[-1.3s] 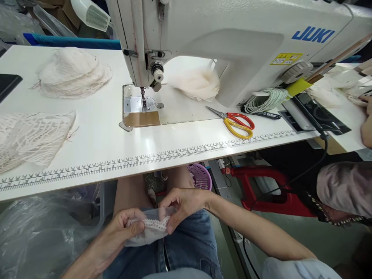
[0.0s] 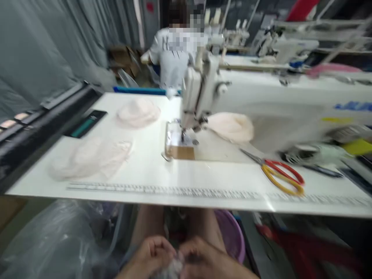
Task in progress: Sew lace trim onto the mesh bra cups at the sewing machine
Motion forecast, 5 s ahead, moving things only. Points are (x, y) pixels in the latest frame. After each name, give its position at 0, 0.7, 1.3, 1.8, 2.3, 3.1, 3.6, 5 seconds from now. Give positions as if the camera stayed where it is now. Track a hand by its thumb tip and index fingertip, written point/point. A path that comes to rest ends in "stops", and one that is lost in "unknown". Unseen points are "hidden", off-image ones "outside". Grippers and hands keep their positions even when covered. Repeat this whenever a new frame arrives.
lace-trimmed mesh bra cup: (171, 269) hidden hidden outside (174, 275) (174, 273) (165, 274) (159, 266)
lace-trimmed mesh bra cup: (102, 157) (102, 157) (103, 151) (164, 270) (170, 269) (170, 270) (163, 275) (158, 272)
left hand: (174, 251)/(172, 255) (122, 157)/(124, 157) (128, 140)/(128, 147) (180, 256)/(174, 264) (171, 249)/(177, 246) (175, 252)/(179, 257) (168, 259)/(170, 269) (160, 274)/outside

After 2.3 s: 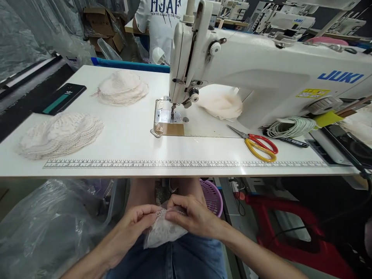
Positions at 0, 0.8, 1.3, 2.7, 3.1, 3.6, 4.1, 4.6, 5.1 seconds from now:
lace-trimmed mesh bra cup: (164, 231) (165, 229) (157, 231) (152, 227) (154, 233) (152, 234) (153, 235) (155, 240) (153, 240)
lace-trimmed mesh bra cup: (162, 229) (162, 230) (156, 234) (151, 233) (154, 238) (151, 240) (152, 241) (153, 245) (152, 245)
left hand: (162, 212)/(168, 210) (165, 214)/(170, 218) (159, 219)/(161, 228) (152, 232)/(148, 238) (158, 235)/(150, 241) (155, 239)/(142, 243) (157, 242)/(145, 246) (155, 237)/(152, 249) (152, 227)/(151, 249)
right hand: (165, 215)/(171, 217) (165, 211)/(171, 217) (168, 223)/(171, 221) (163, 232)/(161, 230) (167, 232)/(163, 229) (168, 237)/(165, 232) (171, 234)/(165, 234) (170, 230)/(167, 234) (169, 230)/(167, 234)

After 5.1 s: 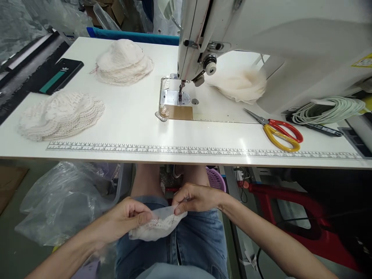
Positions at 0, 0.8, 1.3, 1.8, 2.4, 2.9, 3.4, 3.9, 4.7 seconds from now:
lace-trimmed mesh bra cup: (158, 224) (157, 226) (150, 211) (202, 182) (179, 194) (185, 201) (190, 194) (191, 197) (197, 194)
lace-trimmed mesh bra cup: (157, 226) (157, 228) (149, 210) (98, 120) stops
left hand: (157, 212)/(156, 231) (155, 224)/(154, 229) (153, 181)/(139, 203) (94, 74)/(90, 77) (191, 194)/(184, 197) (201, 200)/(190, 207) (207, 195)/(199, 203) (212, 203)/(192, 208) (209, 196)/(198, 205)
right hand: (175, 215)/(172, 218) (168, 216)/(167, 220) (170, 191)/(170, 201) (220, 158)/(213, 173) (203, 192)/(196, 182) (209, 202)/(203, 215) (205, 205)/(205, 199) (212, 209)/(205, 218) (209, 204)/(208, 198)

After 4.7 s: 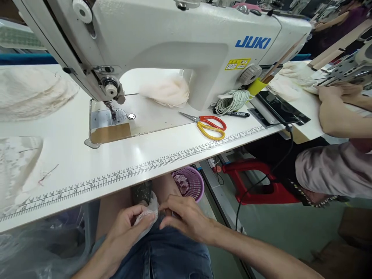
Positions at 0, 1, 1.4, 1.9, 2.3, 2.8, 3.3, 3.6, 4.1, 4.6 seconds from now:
lace-trimmed mesh bra cup: (148, 215) (152, 239) (147, 219) (144, 224) (145, 225) (144, 224) (151, 223) (148, 220) (144, 221) (157, 227)
left hand: (157, 212)/(153, 225) (163, 222)/(156, 239) (156, 218)/(156, 232) (127, 228)/(144, 225) (138, 246)/(148, 242) (141, 245)/(152, 241) (149, 238)/(155, 233) (142, 238)/(150, 232) (145, 239)/(154, 235) (144, 236)/(152, 234)
right hand: (160, 220)/(161, 213) (177, 219)/(177, 228) (158, 236)/(148, 209) (157, 218)/(162, 223) (162, 220)/(159, 226) (157, 226)/(154, 226) (168, 217)/(168, 222) (168, 217)/(167, 217) (157, 224)/(152, 229) (170, 209)/(169, 216)

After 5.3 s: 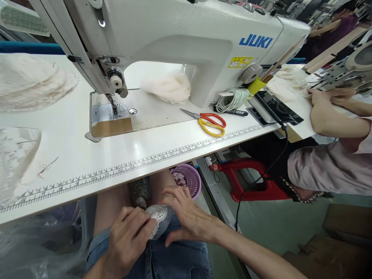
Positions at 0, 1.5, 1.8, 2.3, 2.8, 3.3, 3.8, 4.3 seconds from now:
lace-trimmed mesh bra cup: (158, 219) (144, 230) (143, 232) (145, 240) (144, 236) (142, 237) (142, 237) (136, 241)
left hand: (149, 220)/(158, 222) (153, 217)/(156, 226) (151, 217)/(156, 224) (152, 239)/(146, 242) (143, 233)/(138, 252) (142, 246)/(134, 254) (140, 234)/(136, 256) (142, 248)/(140, 246)
right hand: (163, 247)/(159, 203) (167, 224)/(171, 233) (186, 190)/(183, 190) (158, 245)/(163, 232) (156, 248)/(158, 237) (155, 250)/(157, 240) (155, 253)/(155, 238) (149, 252)/(153, 240)

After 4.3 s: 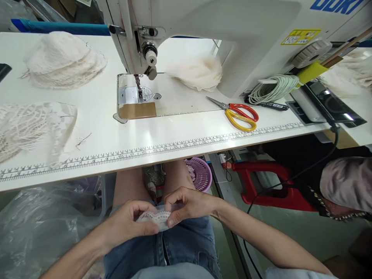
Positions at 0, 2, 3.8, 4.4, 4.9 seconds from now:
lace-trimmed mesh bra cup: (156, 219) (125, 188) (130, 104) (126, 112) (126, 114)
left hand: (162, 226)/(158, 224) (131, 161)/(124, 166) (137, 84)/(137, 92) (123, 102)/(132, 101) (128, 94)/(123, 111)
right hand: (170, 232)/(171, 222) (145, 176)/(142, 174) (145, 103)/(141, 97) (131, 104)/(144, 104) (143, 79)/(157, 97)

